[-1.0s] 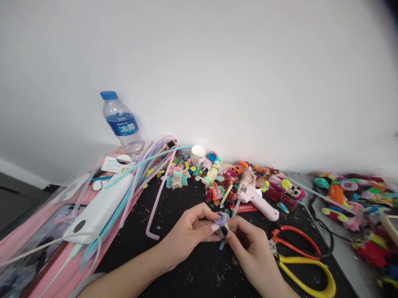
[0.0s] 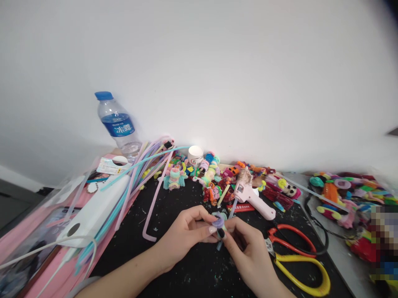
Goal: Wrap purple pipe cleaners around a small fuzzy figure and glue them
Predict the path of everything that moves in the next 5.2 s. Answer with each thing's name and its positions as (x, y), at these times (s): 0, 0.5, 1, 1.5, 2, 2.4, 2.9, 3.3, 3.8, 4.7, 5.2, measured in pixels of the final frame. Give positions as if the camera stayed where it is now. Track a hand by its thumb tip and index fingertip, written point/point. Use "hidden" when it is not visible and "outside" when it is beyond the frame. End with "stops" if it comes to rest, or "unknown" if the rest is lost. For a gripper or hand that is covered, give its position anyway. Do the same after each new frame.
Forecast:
right hand: (221, 231)/(221, 239) (220, 231)/(222, 240) (220, 231)/(223, 241) (219, 230)/(222, 241) (221, 230)/(222, 242) (219, 231)/(221, 241) (220, 233)/(224, 245) (221, 235)/(226, 248) (222, 239)/(225, 252) stops

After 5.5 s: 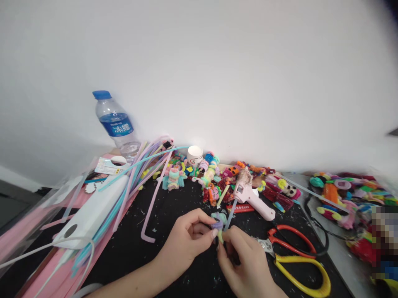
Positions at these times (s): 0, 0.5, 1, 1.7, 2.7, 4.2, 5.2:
small pastel fuzzy figure: (218, 228) (218, 226) (208, 212) (195, 204) hidden (200, 204) (187, 190)
purple pipe cleaner: hidden hidden hidden hidden hidden (218, 186) (322, 183)
light blue pipe cleaner: (142, 161) (142, 161) (142, 161) (142, 161) (142, 161) (234, 200) (184, 181)
bent pink pipe cleaner: (155, 195) (155, 195) (155, 195) (155, 195) (155, 195) (153, 184) (159, 186)
left hand: (218, 232)/(215, 227) (218, 227)/(217, 224) (208, 211)/(204, 208) (199, 202)/(195, 198) (196, 201)/(194, 191) (196, 203)/(194, 199) (186, 190)/(185, 187)
right hand: (222, 240)/(223, 254) (222, 237)/(223, 248) (231, 234)/(228, 242) (194, 207)/(201, 220) (152, 176)/(146, 180) (235, 188)/(230, 186) (274, 164)/(273, 165)

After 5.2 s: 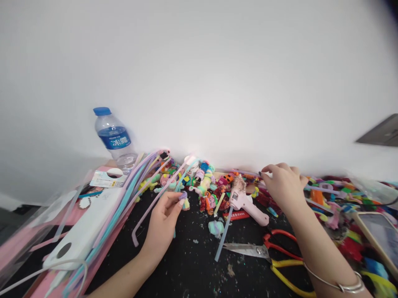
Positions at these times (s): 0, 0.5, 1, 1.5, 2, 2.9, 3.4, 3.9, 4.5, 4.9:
small pastel fuzzy figure: (185, 200) (192, 208) (194, 209) (193, 206) (198, 212) stops
purple pipe cleaner: (306, 187) (284, 193) (238, 196) (232, 201) (227, 200) stops
pink hot glue gun: (243, 199) (241, 199) (246, 213) (234, 221) (248, 222) (241, 226) (241, 225) (242, 225) (243, 225) (265, 201)
left hand: (184, 200)/(183, 197) (185, 212)/(191, 208) (191, 208)/(190, 204) (190, 203)/(189, 200) (196, 211)/(194, 207) (198, 213)/(197, 210) (198, 213)/(197, 208) stops
right hand: (265, 171)/(264, 172) (253, 213)/(248, 194) (240, 218)/(234, 208) (235, 227)/(228, 226) (239, 231)/(237, 233) (234, 235)/(227, 224) (235, 233)/(227, 229) (235, 233)/(228, 228) (237, 233)/(232, 236) (259, 209)/(257, 196)

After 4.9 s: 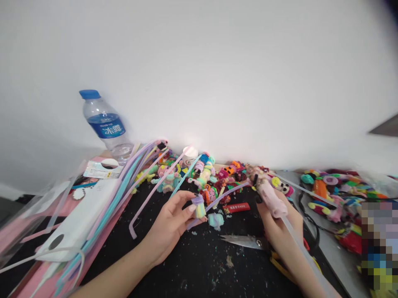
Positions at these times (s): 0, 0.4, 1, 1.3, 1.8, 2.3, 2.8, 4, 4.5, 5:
small pastel fuzzy figure: (199, 206) (188, 193) (184, 191) (197, 202) (206, 222) (199, 205) (204, 213) (210, 229) stops
purple pipe cleaner: (227, 193) (222, 188) (220, 186) (223, 184) (241, 200) (253, 200) (245, 206) (266, 211) stops
pink hot glue gun: (269, 194) (274, 183) (274, 185) (272, 190) stops
left hand: (195, 204)/(195, 198) (184, 196)/(182, 189) (179, 194)/(177, 187) (190, 203)/(191, 199) (202, 220)/(201, 213) (195, 204)/(195, 197) (201, 212)/(203, 206) (209, 225)/(210, 219) (210, 226)/(211, 220) (212, 229)/(213, 223)
right hand: (261, 202)/(259, 189) (272, 193)/(282, 179) (275, 196)/(285, 184) (252, 205)/(249, 185) (231, 221)/(218, 214) (265, 210)/(255, 221) (230, 239)/(224, 242) (224, 232)/(227, 250) (227, 233)/(233, 252) (227, 232)/(232, 249)

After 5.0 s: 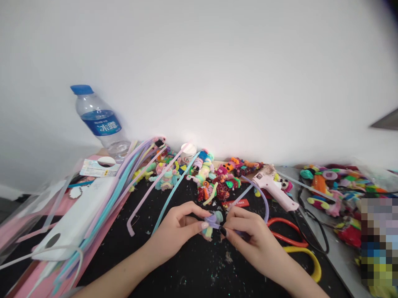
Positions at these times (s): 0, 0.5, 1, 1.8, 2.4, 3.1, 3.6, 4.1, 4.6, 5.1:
small pastel fuzzy figure: (209, 226) (209, 226) (210, 227) (211, 227) (212, 231) (212, 234) (214, 247) (214, 249) (213, 246) (213, 245)
purple pipe cleaner: (266, 207) (265, 207) (265, 208) (258, 208) (257, 209) (259, 211) (258, 214) stops
left hand: (210, 225)/(212, 219) (211, 226)/(212, 219) (210, 223)/(212, 216) (210, 221)/(213, 215) (209, 226)/(213, 218) (209, 231)/(211, 220) (210, 241)/(213, 231) (211, 242)/(214, 233) (210, 239)/(214, 231) (210, 238)/(214, 230)
right hand: (226, 228)/(231, 245) (225, 230)/(228, 247) (222, 228)/(223, 242) (222, 227)/(225, 238) (221, 229)/(226, 240) (223, 235)/(223, 240) (222, 244)/(219, 247) (221, 242)/(218, 248) stops

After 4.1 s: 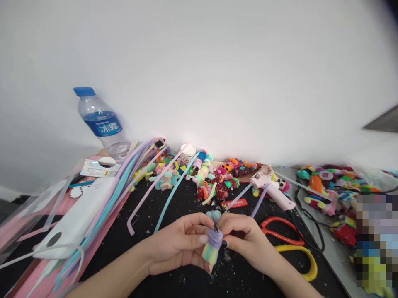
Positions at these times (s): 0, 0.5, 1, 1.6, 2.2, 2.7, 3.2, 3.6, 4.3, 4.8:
small pastel fuzzy figure: (213, 246) (212, 243) (212, 243) (211, 231) (210, 230) (210, 228) (211, 223) (212, 223) (209, 224) (183, 188)
purple pipe cleaner: (254, 214) (253, 214) (254, 214) (254, 212) (256, 212) (258, 212) (261, 215) (260, 214) (257, 219) (244, 203)
left hand: (210, 240)/(213, 231) (209, 237)/(212, 229) (209, 235)/(212, 228) (208, 225)/(211, 220) (208, 225)/(210, 219) (207, 222)/(209, 219) (210, 218)/(211, 216) (213, 226)/(212, 216) (211, 226)/(213, 222) (184, 190)/(179, 182)
right hand: (220, 240)/(217, 245) (218, 239)/(215, 244) (218, 238)/(215, 244) (218, 231)/(216, 238) (220, 226)/(217, 232) (219, 226)/(217, 234) (221, 224)/(217, 223) (221, 222)/(216, 227) (220, 230)/(215, 239) (264, 208)/(262, 187)

